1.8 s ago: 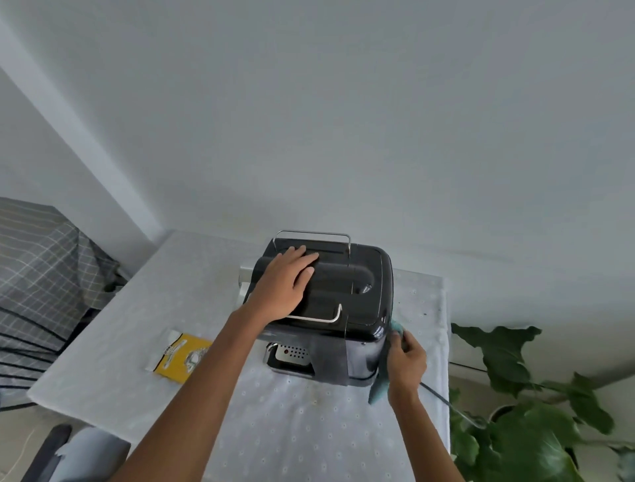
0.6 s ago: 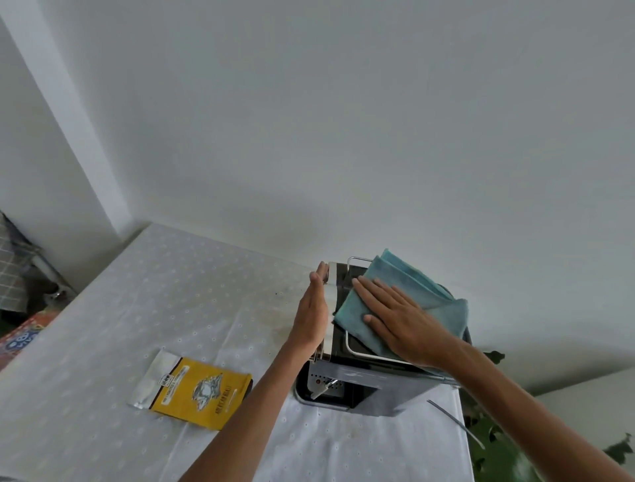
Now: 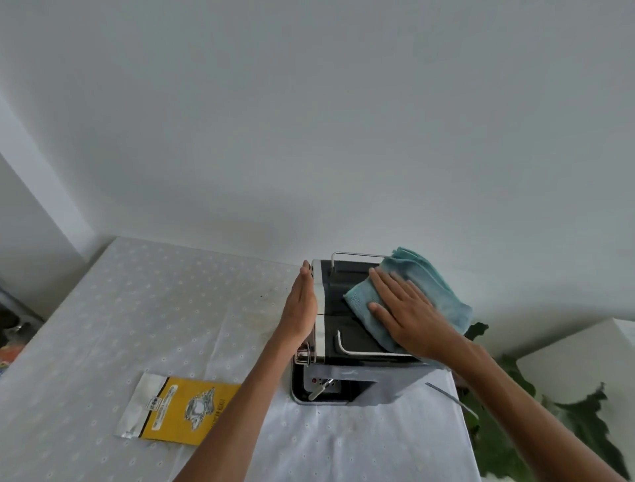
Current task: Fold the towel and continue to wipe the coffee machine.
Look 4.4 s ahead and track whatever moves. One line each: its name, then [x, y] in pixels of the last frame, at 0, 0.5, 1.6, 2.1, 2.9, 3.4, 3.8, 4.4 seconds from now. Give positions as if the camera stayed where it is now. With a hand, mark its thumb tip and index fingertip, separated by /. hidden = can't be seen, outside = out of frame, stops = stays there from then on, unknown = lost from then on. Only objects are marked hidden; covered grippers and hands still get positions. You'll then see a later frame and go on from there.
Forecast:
teal towel: [409, 296] [427, 279] [427, 279] [427, 279] [417, 279] [434, 281] [538, 348] outside
black coffee machine: [362, 338] [370, 345] [393, 356] [395, 344] [379, 334] stops
left hand: [307, 269]/[308, 259] [379, 259]/[373, 243] [385, 300]/[344, 241] [393, 292]/[348, 237] [426, 318]/[411, 311] [393, 289]/[397, 280] [489, 298]/[473, 281] outside/[488, 480]
right hand: [375, 304]/[371, 268] [407, 363]/[450, 349] [449, 286]/[468, 254] [452, 286]/[466, 258] [453, 290]/[433, 263] [486, 281]/[472, 279] [634, 299]/[602, 271] outside/[579, 461]

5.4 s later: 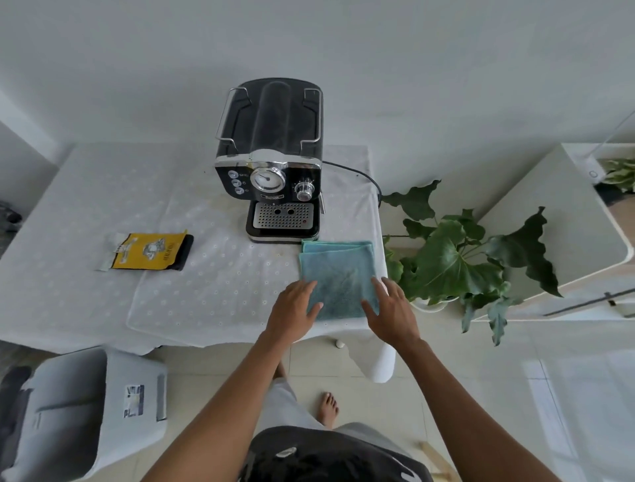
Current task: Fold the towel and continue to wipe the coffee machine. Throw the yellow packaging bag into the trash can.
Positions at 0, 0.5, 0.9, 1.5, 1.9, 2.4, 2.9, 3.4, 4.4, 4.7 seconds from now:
teal towel: [338, 279] [334, 258] [334, 258] [334, 258] [334, 258] [334, 258] [334, 258] [334, 258] hidden hidden
yellow packaging bag: [149, 251] [149, 251] [149, 251] [107, 242] [116, 246] [118, 246] [104, 272] [62, 361] outside outside
left hand: [320, 302]/[312, 280] [292, 296]/[277, 271] [200, 286]/[179, 273] [126, 265]/[106, 263] [129, 263]/[114, 264] [125, 259]/[125, 255] [112, 288]/[87, 279] [66, 372]/[38, 376] outside outside
right hand: [363, 300]/[376, 278] [330, 288]/[346, 264] [240, 270]/[251, 248] [157, 238]/[167, 220] [156, 244]/[162, 227] [158, 240]/[166, 234] [131, 266]/[132, 241] [87, 344]/[76, 322] outside outside

